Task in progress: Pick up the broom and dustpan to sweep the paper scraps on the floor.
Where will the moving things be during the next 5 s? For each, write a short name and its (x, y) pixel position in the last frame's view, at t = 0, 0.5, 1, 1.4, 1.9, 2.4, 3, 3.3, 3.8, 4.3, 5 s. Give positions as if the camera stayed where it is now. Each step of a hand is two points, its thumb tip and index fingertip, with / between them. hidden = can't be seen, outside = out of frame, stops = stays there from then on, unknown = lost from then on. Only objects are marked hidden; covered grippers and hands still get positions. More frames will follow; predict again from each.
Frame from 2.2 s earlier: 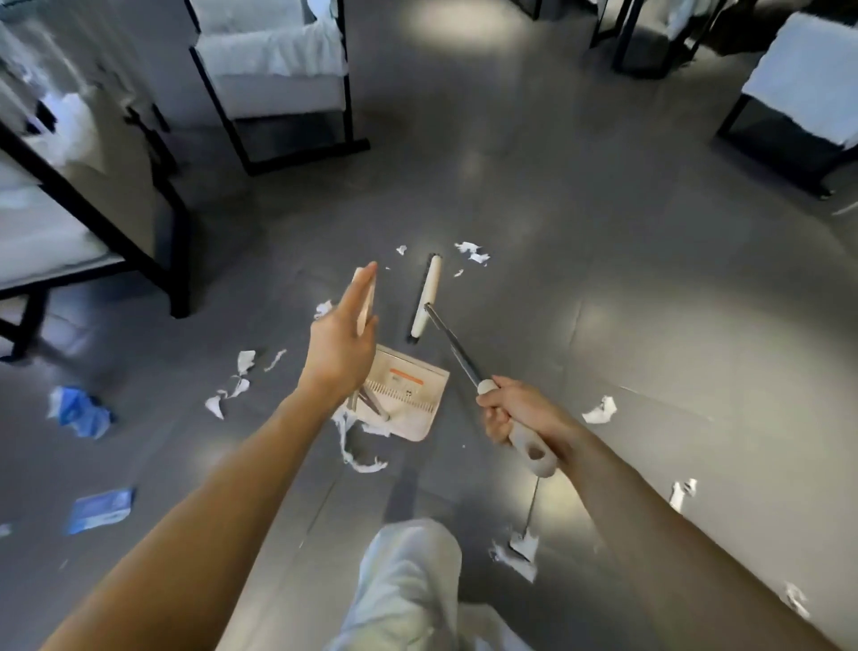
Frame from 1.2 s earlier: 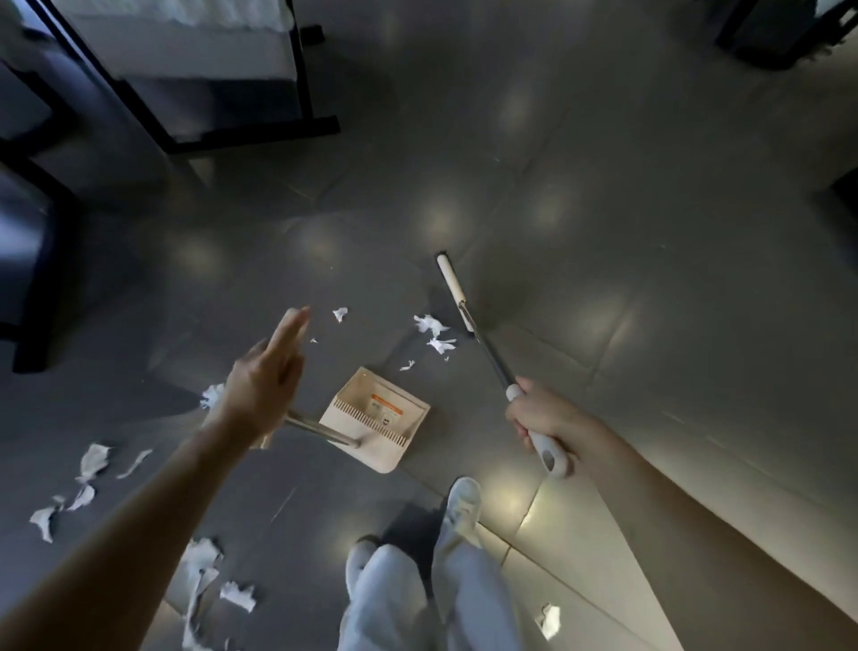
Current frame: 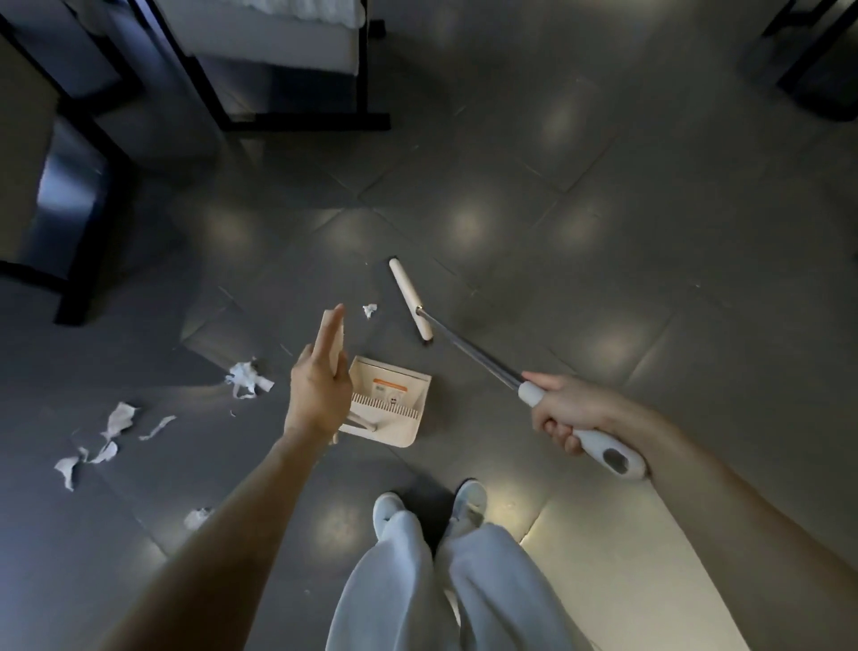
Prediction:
broom with metal shaft and white grip: (472, 352) (445, 245) (408, 294) (379, 252) (394, 232) (384, 278) (401, 399) (330, 352) (192, 283) (233, 291) (22, 332)
beige long-handled dustpan: (383, 401) (372, 319) (369, 308) (350, 315) (359, 280) (371, 340) (391, 458) (357, 435) (243, 358) (229, 352) (78, 426)
left hand: (336, 356)/(338, 304) (288, 317)/(271, 273) (287, 313)/(266, 269) (293, 319)/(267, 276) (291, 284)/(266, 241) (318, 366)/(283, 328) (300, 483)/(240, 474) (279, 464)/(215, 453) (176, 407)/(109, 405) (152, 402)/(85, 403) outside
right hand: (537, 423)/(516, 370) (478, 282)/(466, 260) (471, 288)/(429, 288) (441, 271)/(412, 250) (444, 250)/(419, 239) (462, 272)/(417, 262) (461, 367)/(418, 371) (400, 326)/(357, 321) (254, 261)/(226, 270) (271, 224)/(248, 261) (99, 290)/(68, 305)

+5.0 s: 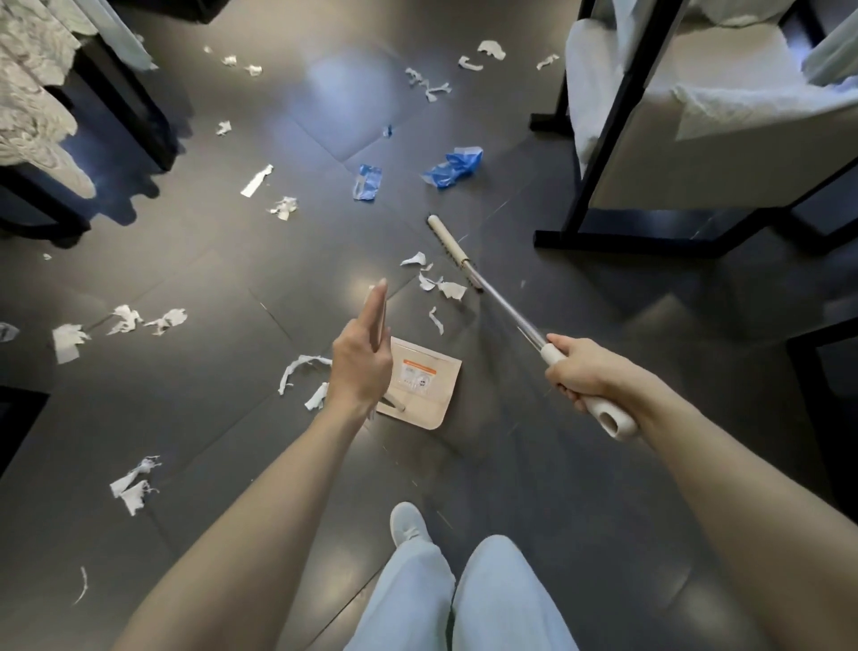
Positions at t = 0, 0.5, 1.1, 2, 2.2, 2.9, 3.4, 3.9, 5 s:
broom with metal shaft and white grip: (511, 313) (480, 220) (538, 230) (432, 74) (391, 33) (380, 46) outside (455, 15) outside
beige long-handled dustpan: (417, 384) (426, 290) (464, 260) (375, 112) (340, 73) (317, 40) (389, 8) outside outside
cluster of torn white paper scraps: (434, 281) (434, 281) (466, 230) hidden hidden hidden hidden hidden hidden
flat blue wrapper: (366, 183) (366, 183) (366, 183) (366, 183) (366, 183) (353, 220) (402, 200) hidden hidden
crumpled blue plastic wrapper: (453, 166) (453, 166) (453, 166) (453, 166) (453, 166) (453, 166) (453, 166) (421, 180) (355, 142)
left hand: (382, 334)/(377, 281) (375, 254)/(368, 206) (404, 222)/(399, 178) (322, 66)/(309, 29) (296, 39)/(288, 4) (279, 14)/outside outside outside outside
right hand: (556, 378)/(540, 336) (529, 260)/(507, 254) (612, 246)/(563, 237) (461, 103)/(456, 94) (417, 58)/(409, 58) (437, 38)/(415, 47) (503, 7)/(491, 5) (487, 23)/(477, 32) outside

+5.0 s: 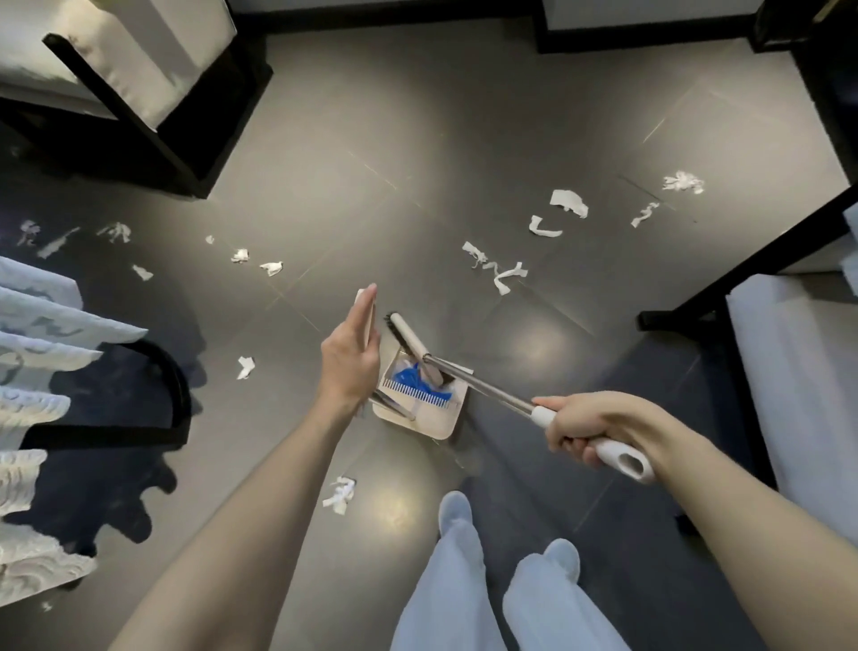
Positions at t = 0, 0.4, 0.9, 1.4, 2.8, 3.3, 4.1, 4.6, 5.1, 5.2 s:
broom with metal shaft and white grip: (488, 391) (552, 273) (583, 189) (495, 182) (591, 82) (652, 31) (734, 21) outside outside outside
beige long-handled dustpan: (421, 396) (461, 295) (484, 206) (442, 149) (549, 31) outside outside outside outside outside
crumpled blue plastic wrapper: (418, 383) (441, 324) (449, 291) (441, 264) hidden hidden hidden hidden hidden hidden
wide white paper scrap: (568, 201) (568, 201) (568, 201) (568, 201) (570, 52) outside hidden hidden hidden hidden
left hand: (371, 331)/(369, 286) (410, 246)/(411, 195) (433, 145)/(444, 104) (425, 90)/(443, 54) outside outside outside outside outside outside
right hand: (556, 439)/(524, 400) (611, 336)/(586, 294) (613, 234)/(601, 211) (541, 222)/(527, 203) (602, 105)/(603, 109) (644, 58)/(660, 63) (723, 36)/(727, 49) outside outside outside

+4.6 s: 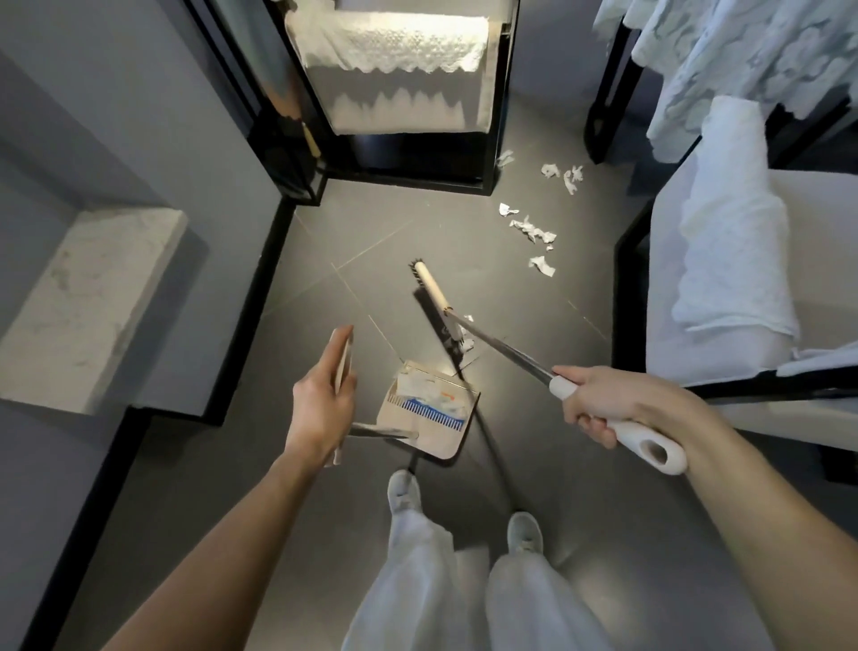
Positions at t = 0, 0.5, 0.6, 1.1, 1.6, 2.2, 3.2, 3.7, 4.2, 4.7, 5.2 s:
broom with metal shaft and white grip: (509, 352) (452, 320) (437, 328) (461, 288) (592, 172) (584, 168) (547, 95) (597, 20) outside (614, 26) outside
beige long-handled dustpan: (426, 411) (361, 338) (361, 333) (396, 287) (488, 186) (541, 144) (498, 87) (523, 57) (572, 14) (590, 2) outside
crumpled white paper strip: (532, 231) (532, 231) (532, 231) (532, 231) (532, 231) (535, 137) hidden hidden hidden hidden hidden
pair of crumpled paper scraps: (563, 174) (563, 174) (563, 174) (563, 174) (563, 174) (563, 174) (563, 174) (563, 174) (563, 174) (563, 174) outside
left hand: (351, 371)/(347, 321) (332, 281)/(344, 239) (338, 268)/(350, 227) (357, 237)/(365, 194) (467, 143)/(482, 106) (522, 92)/(531, 51) (472, 47)/(484, 11) (503, 29)/outside (543, 3)/outside outside outside
right hand: (570, 416)/(540, 376) (483, 373)/(478, 361) (469, 381)/(456, 366) (503, 343)/(483, 306) (614, 214)/(612, 196) (616, 196)/(601, 189) (565, 119)/(560, 115) (626, 43)/(622, 31) (624, 4)/outside (643, 29)/(626, 41) (685, 4)/(665, 6)

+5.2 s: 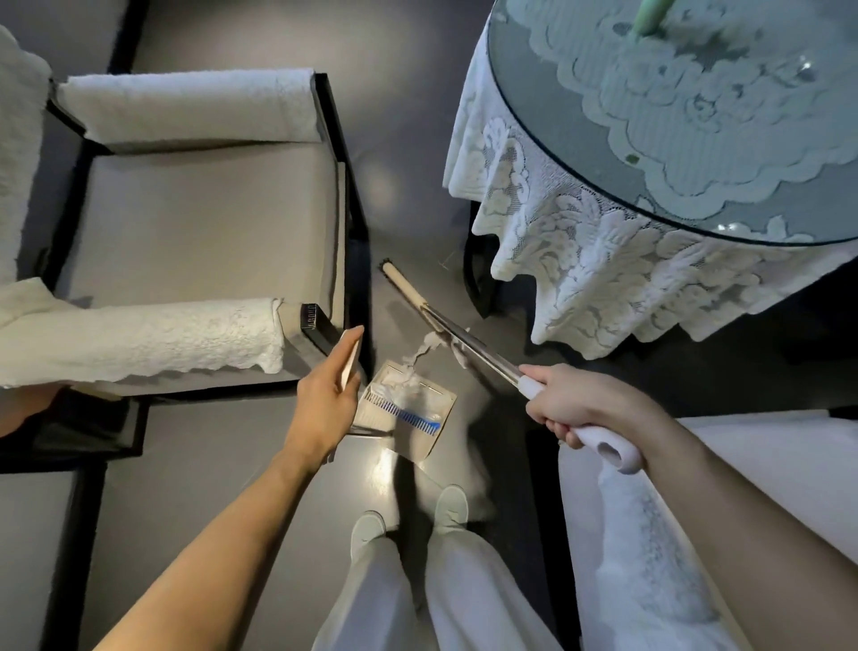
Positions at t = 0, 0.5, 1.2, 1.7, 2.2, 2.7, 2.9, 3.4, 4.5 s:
broom with metal shaft and white grip: (483, 352) (468, 383) (368, 583) outside outside outside hidden hidden hidden
beige long-handled dustpan: (405, 411) (402, 393) (321, 520) outside outside outside outside hidden hidden
pair of crumpled paper scraps: (444, 346) (431, 361) hidden hidden hidden hidden hidden hidden hidden
left hand: (356, 373)/(365, 320) (354, 338)/(362, 286) (317, 444)/(351, 411) outside outside outside outside unknown
right hand: (541, 412)/(514, 363) (514, 433)/(500, 393) outside/(393, 618) outside outside unknown

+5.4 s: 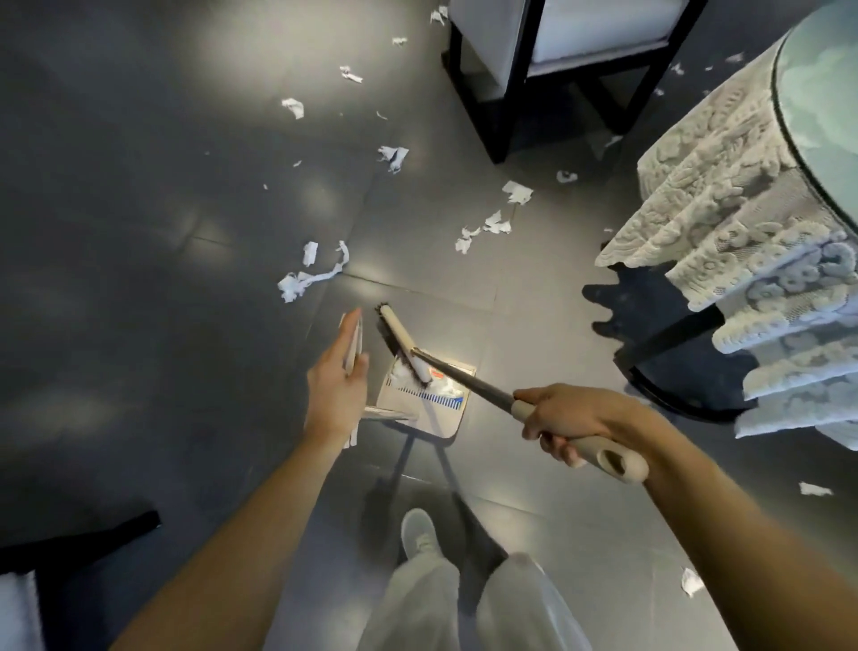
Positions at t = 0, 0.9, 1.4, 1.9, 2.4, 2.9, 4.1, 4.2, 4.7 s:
broom with metal shaft and white grip: (475, 384) (289, 151) (222, 170) (188, 79) (200, 11) (187, 33) outside outside outside
beige long-handled dustpan: (425, 395) (243, 225) (191, 195) (139, 124) (165, 81) (161, 45) outside outside outside
long ragged white paper strip: (311, 278) (311, 278) (285, 300) (259, 247) (254, 229) hidden hidden hidden hidden
left hand: (361, 354)/(358, 310) (173, 210)/(156, 172) (134, 165)/(117, 127) (90, 112)/(72, 70) (101, 56)/(88, 24) (100, 20)/outside outside outside outside
right hand: (520, 434)/(506, 407) (320, 179)/(311, 175) (264, 178)/(250, 181) (217, 86)/(218, 87) (231, 24)/(226, 33) (213, 39)/(210, 49) outside outside outside

